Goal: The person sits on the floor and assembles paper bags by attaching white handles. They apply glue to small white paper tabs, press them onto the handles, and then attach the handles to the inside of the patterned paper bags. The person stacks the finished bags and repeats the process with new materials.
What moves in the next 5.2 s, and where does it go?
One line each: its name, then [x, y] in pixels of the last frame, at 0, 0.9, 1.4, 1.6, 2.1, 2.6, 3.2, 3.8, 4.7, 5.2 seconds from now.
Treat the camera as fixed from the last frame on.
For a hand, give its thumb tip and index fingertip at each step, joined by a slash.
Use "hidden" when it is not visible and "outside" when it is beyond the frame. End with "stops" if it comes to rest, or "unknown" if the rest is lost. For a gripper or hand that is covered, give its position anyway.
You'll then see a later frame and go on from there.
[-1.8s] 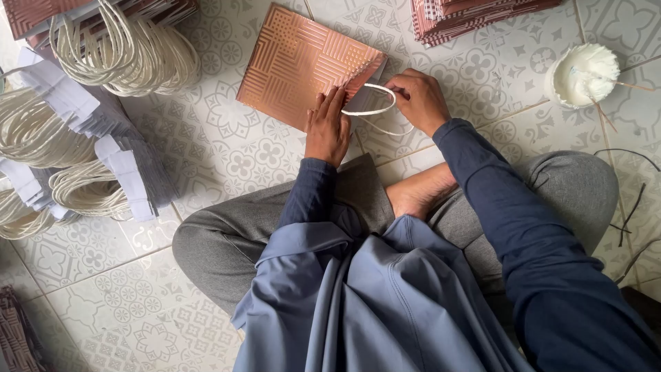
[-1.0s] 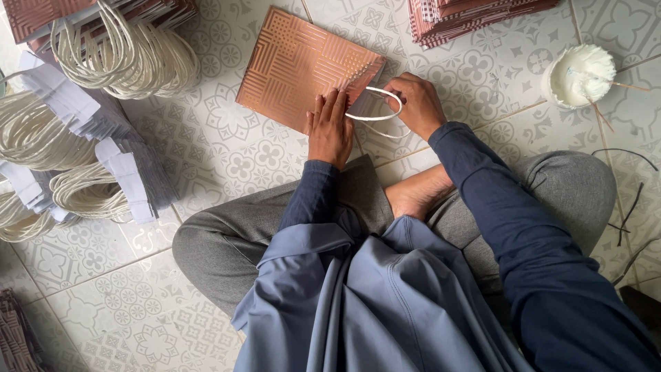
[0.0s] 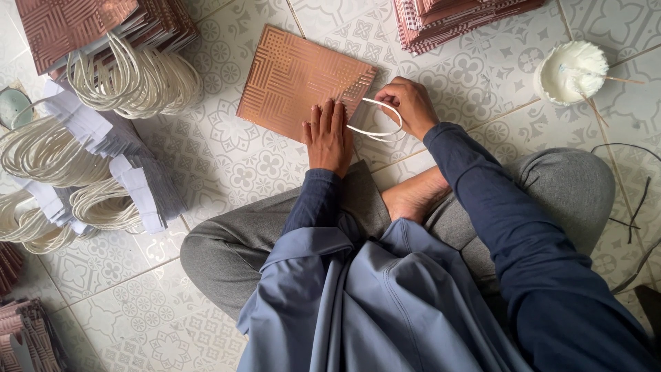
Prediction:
copper patterned paper bag: [305, 89] [304, 90] [305, 89] [305, 88] [305, 88] [302, 89] [294, 82] [293, 70] [297, 68] [287, 79]
white cord handle with paper tab: [376, 117] [377, 118] [377, 118] [377, 118] [377, 119] [153, 66] stops
left hand: [346, 131]/[339, 102] [350, 134]/[338, 103] [347, 132]/[339, 103] [347, 131]/[338, 103] [347, 129]/[339, 102] [346, 128]/[339, 103] [319, 135]/[329, 122] [344, 79]/[337, 52] [342, 71]/[339, 47] [308, 84]/[294, 61]
right hand: [379, 106]/[376, 101] [381, 105]/[378, 100] [380, 106]/[377, 101] [380, 106]/[377, 100] [381, 106]/[379, 99] [380, 83]/[372, 69] [303, 94]/[294, 62] [310, 84]/[293, 61] [333, 89]/[321, 65] [316, 67]/[304, 40]

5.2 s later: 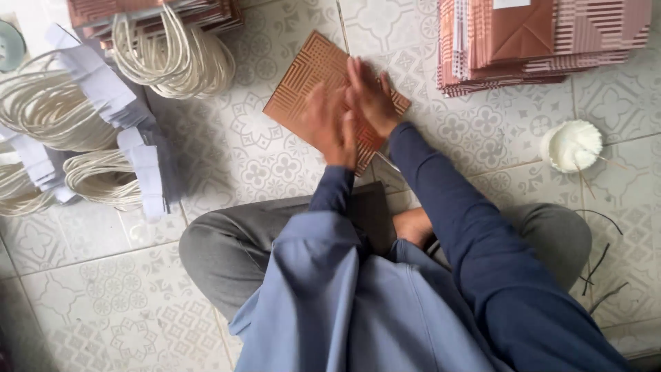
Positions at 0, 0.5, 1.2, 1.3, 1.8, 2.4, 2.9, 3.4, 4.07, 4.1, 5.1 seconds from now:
copper patterned paper bag: [333, 101] [348, 117] outside outside outside stops
pink patterned paper bag with barcode: [563, 23] [563, 23] [563, 23] [563, 23] [563, 23] outside [592, 10] [598, 14] [386, 86] [370, 98] [333, 128]
left hand: [351, 111]/[345, 87] [358, 177]/[322, 151] [131, 28]/[126, 36] [136, 28]/[124, 16] [140, 7]/outside [481, 53]/[465, 23] [491, 55]/[479, 30] [488, 56]/[480, 43] [305, 134]/[297, 117] [294, 139]/[287, 123] [109, 222]/[69, 228]
right hand: [351, 90]/[348, 63] [400, 120]/[400, 108] [207, 12]/outside [215, 16]/outside [303, 79]/[302, 33] [622, 43]/[634, 29] outside outside [445, 136]/[468, 93] [431, 140]/[448, 101] [226, 213]/[214, 185]

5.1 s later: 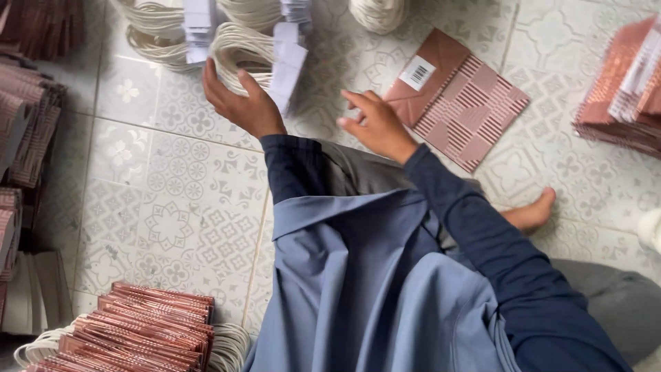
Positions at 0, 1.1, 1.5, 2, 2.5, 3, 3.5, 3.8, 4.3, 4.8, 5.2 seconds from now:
white cord handle with paper tab: hidden [262, 55] [261, 54] [260, 54] [258, 52] [364, 75] [532, 143] [552, 155] [550, 161] [546, 160] [555, 163]
white cord handle with paper tab: hidden hidden hidden hidden hidden [362, 78] [513, 141] [523, 151] [525, 159] [524, 160] [535, 164]
left hand: [240, 76]/[211, 60] [211, 68]/[204, 58] [219, 74]/[204, 55] [227, 81]/[210, 56] [211, 76]/[200, 59] [317, 63]/[326, 55] [501, 126]/[502, 123] [522, 146]/[533, 118] [521, 177]/[574, 150] [524, 173]/[567, 146] [538, 172]/[568, 152]
right hand: [341, 122]/[342, 92] [307, 72]/[314, 50] [298, 71]/[308, 39] [296, 77]/[303, 40] [291, 71]/[298, 39] [394, 101]/[424, 30] outside outside outside outside outside

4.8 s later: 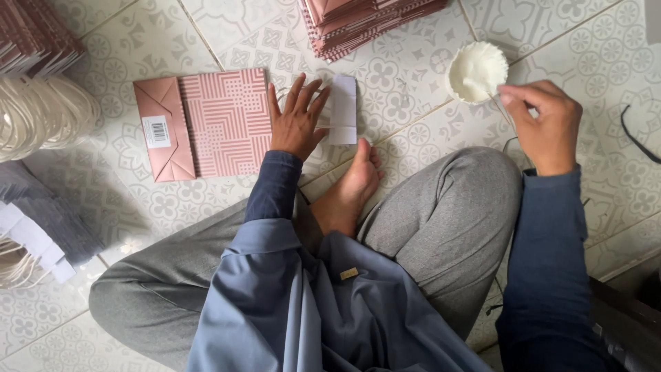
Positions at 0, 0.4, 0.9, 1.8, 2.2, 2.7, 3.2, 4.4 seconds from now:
white cord handle with paper tab: [328, 110] [332, 110] [334, 111] [366, 108] [367, 107] [368, 106] [369, 108] [396, 111]
white cord handle with paper tab: [328, 112] [334, 112] [327, 106] [305, 111] [305, 111] [305, 111] [305, 111] [320, 109]
thin wooden glue stick: [494, 95] [512, 55] [493, 80] [400, 100] [389, 82] [390, 77] [382, 114] [361, 88]
left hand: [327, 131]/[329, 87] [330, 126]/[329, 95] [309, 93]/[309, 95] [360, 127]/[364, 86] [363, 123]/[360, 85] [364, 124]/[361, 84] [363, 124]/[361, 83] [319, 129]/[306, 89]
right hand: [506, 95]/[501, 88] [537, 52]/[536, 49] [516, 79]/[512, 74] [414, 83]/[414, 86] [399, 74]/[398, 73] [397, 65]/[397, 67] [390, 101]/[387, 102] [381, 72]/[379, 74]

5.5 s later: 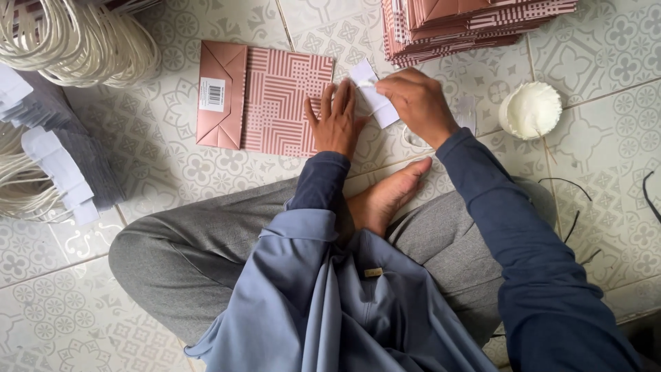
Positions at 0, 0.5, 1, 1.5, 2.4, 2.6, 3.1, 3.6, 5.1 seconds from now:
pink patterned paper bag with barcode: [264, 99] [264, 99] [264, 99] [264, 99] [264, 99] [264, 99] [264, 99] [264, 99] [252, 91]
white cord handle with paper tab: [362, 101] [363, 101] [364, 101] [361, 101] [362, 100] [362, 101] [361, 102] [376, 102] [335, 100]
thin wooden glue stick: [376, 85] [386, 85] [410, 101] [560, 123] [561, 130] [560, 127] [565, 127] [565, 132] [565, 132]
left hand: [367, 118]/[350, 83] [369, 119]/[354, 85] [368, 119]/[354, 84] [370, 123]/[352, 82] [371, 116]/[352, 87] [370, 117]/[352, 88] [370, 121]/[351, 91] [383, 125]/[367, 91] [287, 119]/[280, 87]
right hand: [383, 88]/[377, 85] [386, 77]/[381, 76] [438, 101]/[422, 97] [590, 137]/[579, 128] [590, 125]/[605, 107] [621, 124]/[603, 125] [621, 119]/[609, 125] [630, 127]/[659, 112] [347, 85]/[344, 82]

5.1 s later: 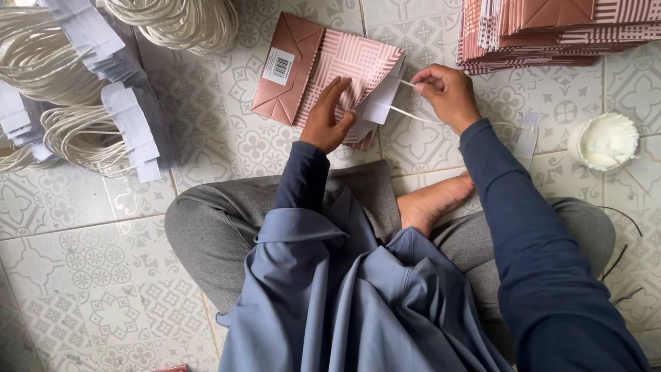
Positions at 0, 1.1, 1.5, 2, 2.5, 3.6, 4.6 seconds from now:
pink patterned paper bag with barcode: [325, 81] [328, 78] [328, 77] [327, 79] [331, 73] [335, 54] [351, 86]
white cord handle with paper tab: [511, 138] [511, 138] [511, 138] [511, 138] [511, 138] [511, 138] [491, 150]
white cord handle with paper tab: [401, 101] [396, 113] [396, 113] [398, 114] [407, 114] hidden [422, 134]
left hand: [352, 113]/[351, 81] [370, 120]/[363, 90] [371, 119]/[365, 91] [381, 106]/[373, 103] [399, 96]/[397, 62] [318, 54]/[330, 38] [392, 146]/[389, 101]
right hand: [416, 87]/[413, 84] [405, 92]/[400, 93] [405, 92]/[400, 95] [406, 92]/[400, 95] [422, 88]/[407, 79] [404, 79]/[396, 78] [494, 119]/[492, 125]

